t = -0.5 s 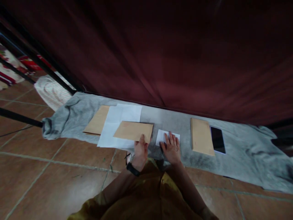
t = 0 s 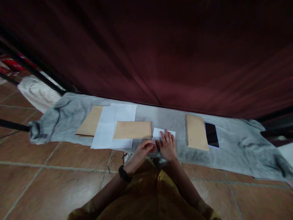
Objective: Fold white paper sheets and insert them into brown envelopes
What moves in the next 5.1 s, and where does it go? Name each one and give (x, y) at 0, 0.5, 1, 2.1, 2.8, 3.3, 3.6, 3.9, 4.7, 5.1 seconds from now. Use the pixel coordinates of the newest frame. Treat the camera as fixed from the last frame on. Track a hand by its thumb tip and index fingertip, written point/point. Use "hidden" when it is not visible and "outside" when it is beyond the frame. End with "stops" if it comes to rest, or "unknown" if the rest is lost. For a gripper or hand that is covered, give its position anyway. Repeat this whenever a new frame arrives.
left hand: (153, 144)/(154, 143) (146, 140)/(145, 122) (145, 142)/(146, 124) (146, 141)/(150, 124) (147, 139)/(155, 124) (148, 143)/(151, 123) (147, 142)/(149, 124) (146, 142)/(150, 124) (143, 140)/(149, 124) (152, 138)/(156, 130)

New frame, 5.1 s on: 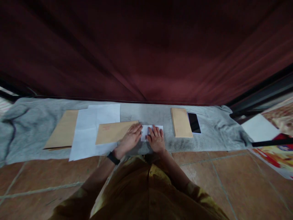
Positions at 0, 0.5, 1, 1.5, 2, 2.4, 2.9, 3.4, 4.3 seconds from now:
left hand: (140, 136)/(143, 127) (147, 145)/(147, 136) (148, 148)/(147, 136) (149, 152)/(149, 139) (148, 152)/(147, 140) (147, 152)/(145, 144) (147, 152)/(146, 143) (147, 153)/(148, 141) (147, 153)/(148, 142)
right hand: (148, 136)/(149, 128) (150, 137)/(151, 128) (156, 137)/(159, 129) (154, 136)/(156, 128) (148, 137)/(148, 130) (143, 137)/(141, 131) (144, 138)/(142, 132) (151, 147)/(149, 137) (162, 146)/(162, 136)

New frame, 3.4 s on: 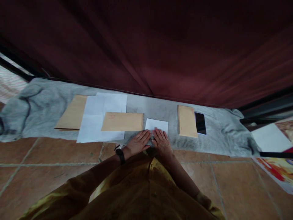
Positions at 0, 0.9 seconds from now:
right hand: (153, 140)/(152, 131) (164, 141)/(166, 132)

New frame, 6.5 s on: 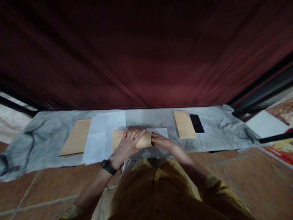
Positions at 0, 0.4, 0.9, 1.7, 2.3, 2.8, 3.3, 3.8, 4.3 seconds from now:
folded white paper: (159, 133) (159, 133) (157, 136) (157, 136) (166, 132) (162, 135) (161, 136) stops
left hand: (138, 146)/(144, 131) (133, 145)/(138, 128) (133, 146)/(135, 127) (133, 146)/(136, 127) (134, 145)/(137, 127) stops
right hand: (146, 137)/(145, 134) (166, 136)/(169, 131) (164, 137)/(168, 134) (165, 137)/(167, 136) (171, 136)/(170, 135) (168, 137)/(168, 141) (167, 138)/(168, 142) (167, 136)/(166, 139) (166, 139)/(164, 140)

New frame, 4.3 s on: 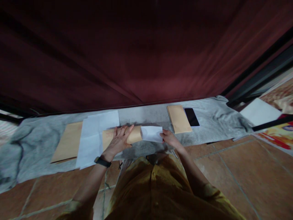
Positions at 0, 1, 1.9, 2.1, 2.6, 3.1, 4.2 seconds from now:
brown envelope: (122, 137) (128, 135) (134, 136) (135, 136) (136, 136) (138, 136) (140, 134)
left hand: (130, 144)/(133, 126) (134, 144)/(138, 126) (140, 146)/(144, 127) (141, 146)/(145, 127) (142, 146)/(146, 127) (143, 147)/(147, 128) (145, 146)/(146, 131)
right hand: (161, 135)/(159, 137) (159, 132)/(159, 138) (156, 136)/(156, 141) stops

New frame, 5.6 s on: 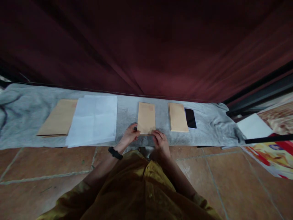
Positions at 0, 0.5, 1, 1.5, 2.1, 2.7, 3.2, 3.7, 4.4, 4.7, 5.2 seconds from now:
left hand: (141, 133)/(139, 126) (142, 140)/(147, 136) (141, 136)/(146, 131) (148, 147)/(149, 137) (146, 146)/(147, 138) (145, 144)/(145, 134) (144, 145)/(142, 133) (142, 144)/(141, 132) (142, 144)/(141, 132) (141, 140)/(141, 132) (138, 134)/(140, 133)
right hand: (155, 138)/(151, 134) (153, 136)/(150, 135) (153, 134)/(151, 134) (154, 133)/(152, 132) (146, 141)/(145, 133) (145, 142)/(145, 133) (150, 141)/(150, 133) (146, 141)/(147, 132) (143, 134)/(143, 126) (144, 132)/(145, 123) (147, 138)/(143, 132)

